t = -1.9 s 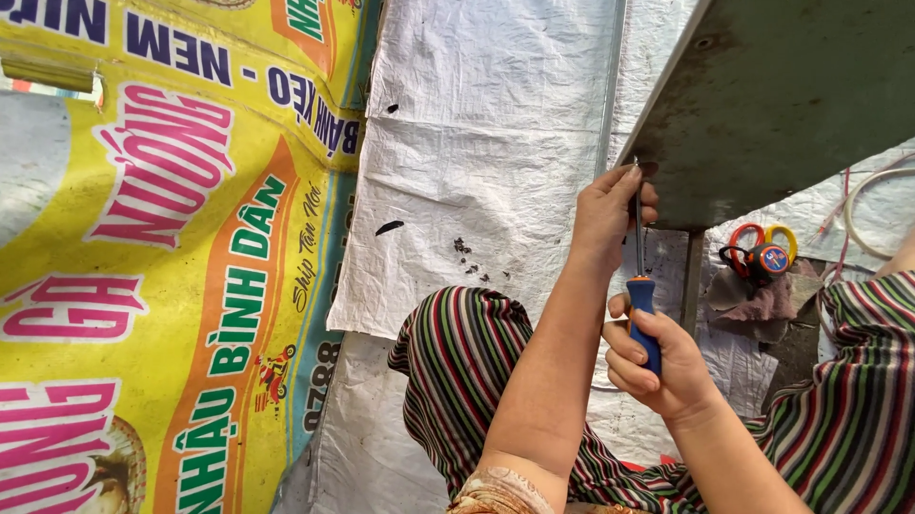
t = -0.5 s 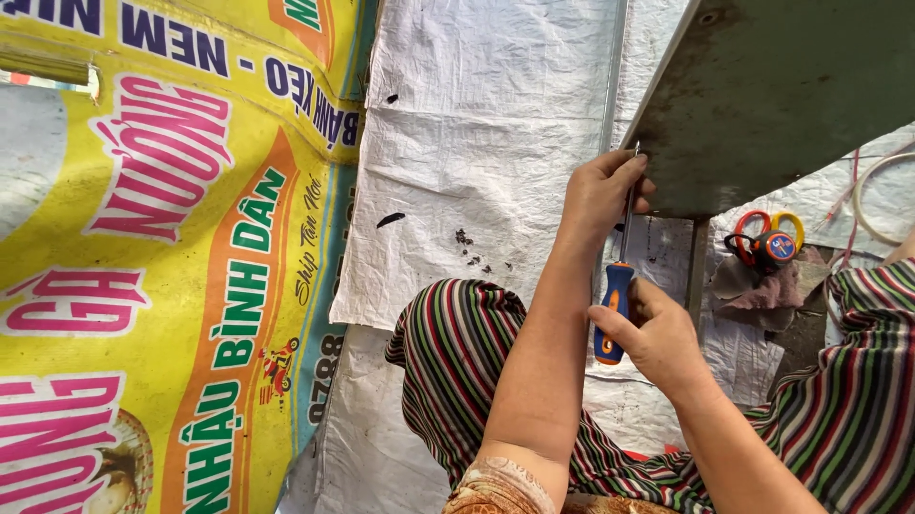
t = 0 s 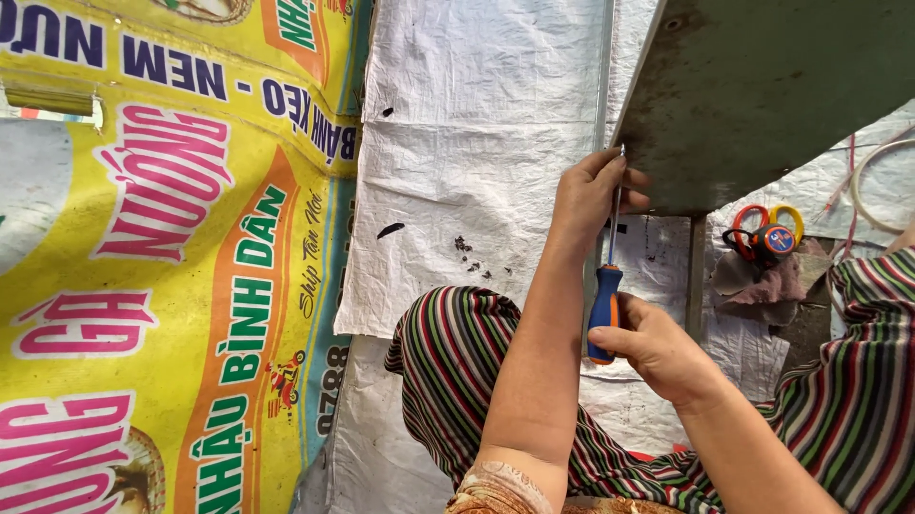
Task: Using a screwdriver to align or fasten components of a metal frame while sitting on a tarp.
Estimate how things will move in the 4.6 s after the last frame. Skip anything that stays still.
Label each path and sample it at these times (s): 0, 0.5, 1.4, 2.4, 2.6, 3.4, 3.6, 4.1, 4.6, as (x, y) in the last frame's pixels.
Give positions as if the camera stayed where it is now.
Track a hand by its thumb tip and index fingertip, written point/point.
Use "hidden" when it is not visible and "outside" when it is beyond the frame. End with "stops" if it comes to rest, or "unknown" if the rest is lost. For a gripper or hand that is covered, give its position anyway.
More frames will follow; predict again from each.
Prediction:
right hand: (593, 335)/(592, 312) (611, 325)/(593, 303) (622, 310)/(601, 292) (592, 309)/(595, 303) (608, 305)/(592, 293) (632, 322)/(601, 297) (625, 323)/(597, 295) (590, 328)/(603, 312) (634, 321)/(612, 302)

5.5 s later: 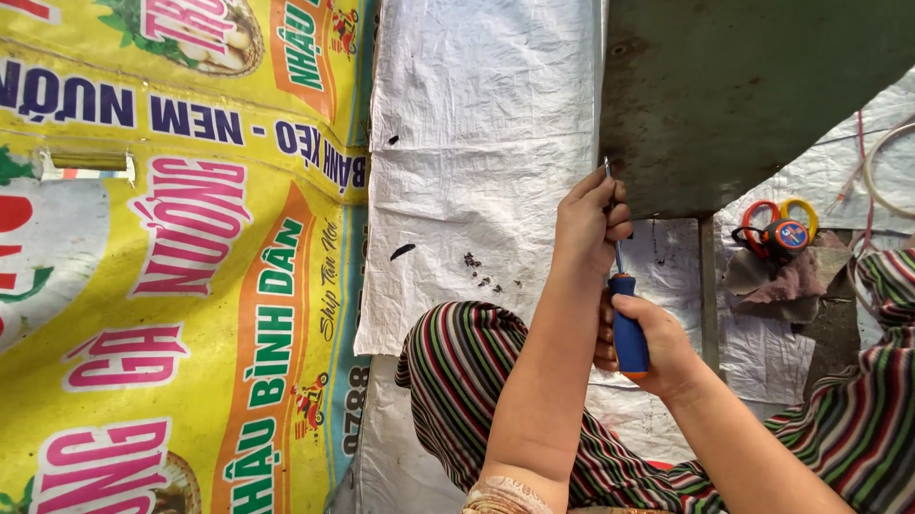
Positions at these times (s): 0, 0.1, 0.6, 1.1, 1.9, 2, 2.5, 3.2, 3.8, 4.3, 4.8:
blue and orange screwdriver: (620, 270) (613, 270) (612, 268) (619, 267) (621, 266) (622, 269) (620, 278) (598, 279) (588, 273) (610, 279) (611, 276)
left hand: (605, 182)/(611, 165) (604, 182)/(611, 164) (593, 180)/(603, 166) (607, 173)/(612, 162) (608, 164)/(615, 161) (612, 164)/(617, 163) (600, 169)/(604, 163) (606, 180)/(610, 172) (598, 175)/(604, 170) (597, 179)/(607, 172) (603, 182)/(608, 184)
right hand: (621, 295)/(611, 316) (605, 298)/(608, 322) (639, 316)/(603, 315) (613, 326)/(609, 307) (607, 320)/(618, 325) (611, 319)/(616, 323) (601, 311)/(596, 312) (618, 334)/(574, 301) (589, 312)/(577, 306) (601, 296)/(599, 308) (587, 305)/(610, 289)

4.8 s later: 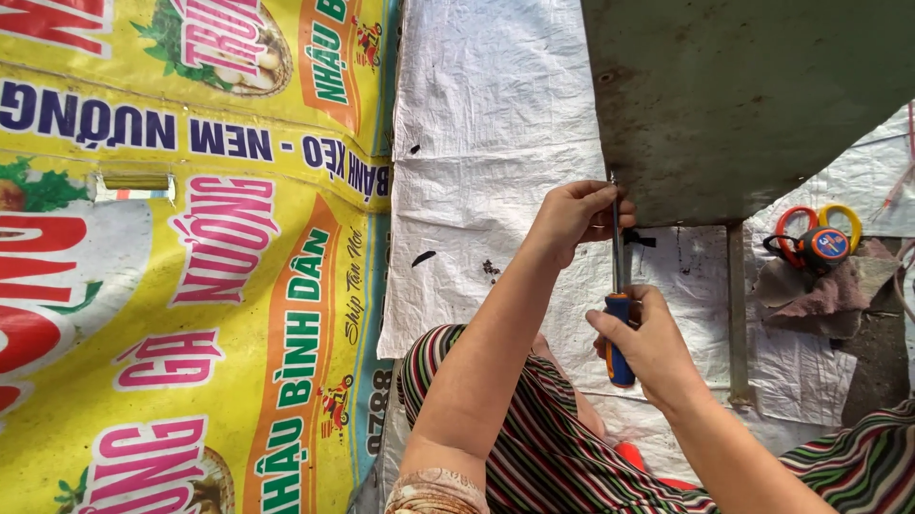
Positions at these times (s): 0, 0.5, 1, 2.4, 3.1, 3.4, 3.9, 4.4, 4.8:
left hand: (611, 189)/(617, 190) (615, 189)/(621, 190) (611, 194)/(613, 194) (622, 204)/(614, 210) (616, 194)/(622, 196) stops
right hand: (592, 314)/(618, 297) (655, 283)/(626, 316) (603, 306)/(615, 303) (613, 298)/(593, 293) (612, 289)/(591, 306) (615, 291)/(592, 307) (591, 294)/(595, 301) (586, 298)/(590, 298) (592, 299)/(589, 296)

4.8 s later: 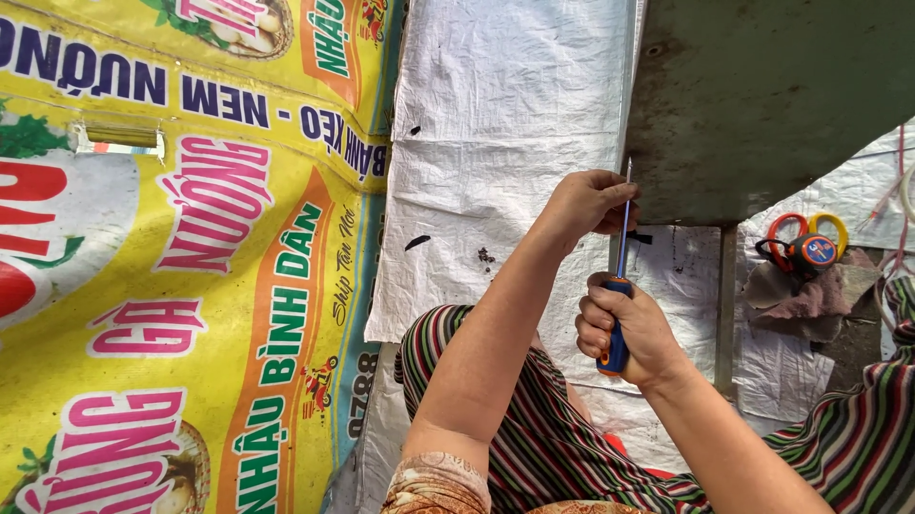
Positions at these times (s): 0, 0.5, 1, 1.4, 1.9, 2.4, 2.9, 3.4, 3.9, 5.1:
blue and orange screwdriver: (622, 270) (623, 271) (629, 273) (624, 272) (614, 274) (610, 272) (615, 271) (617, 271) (602, 271) (607, 274)
left hand: (632, 187)/(633, 189) (632, 184)/(633, 186) (624, 186)/(634, 182) (631, 182)/(634, 180) (628, 175)/(633, 175) (630, 171)/(627, 174) (632, 172)/(625, 173) (638, 172)/(625, 166) (627, 171)/(624, 165) (625, 170)/(624, 166)
right hand: (598, 289)/(595, 285) (626, 290)/(595, 267) (616, 289)/(603, 276) (607, 296)/(612, 273) (607, 318)/(597, 307) (619, 329)/(590, 306) (618, 314)/(584, 301) (609, 328)/(589, 308) (598, 338)/(582, 310) (609, 330)/(577, 296)

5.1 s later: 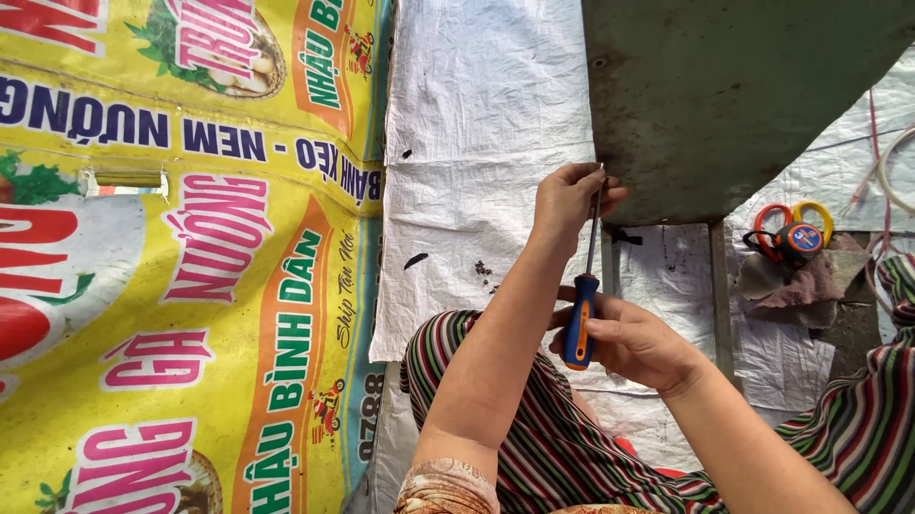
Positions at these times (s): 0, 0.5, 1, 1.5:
right hand: (589, 321)/(559, 292) (572, 321)/(565, 308) (559, 309)/(577, 318) (588, 327)/(553, 315)

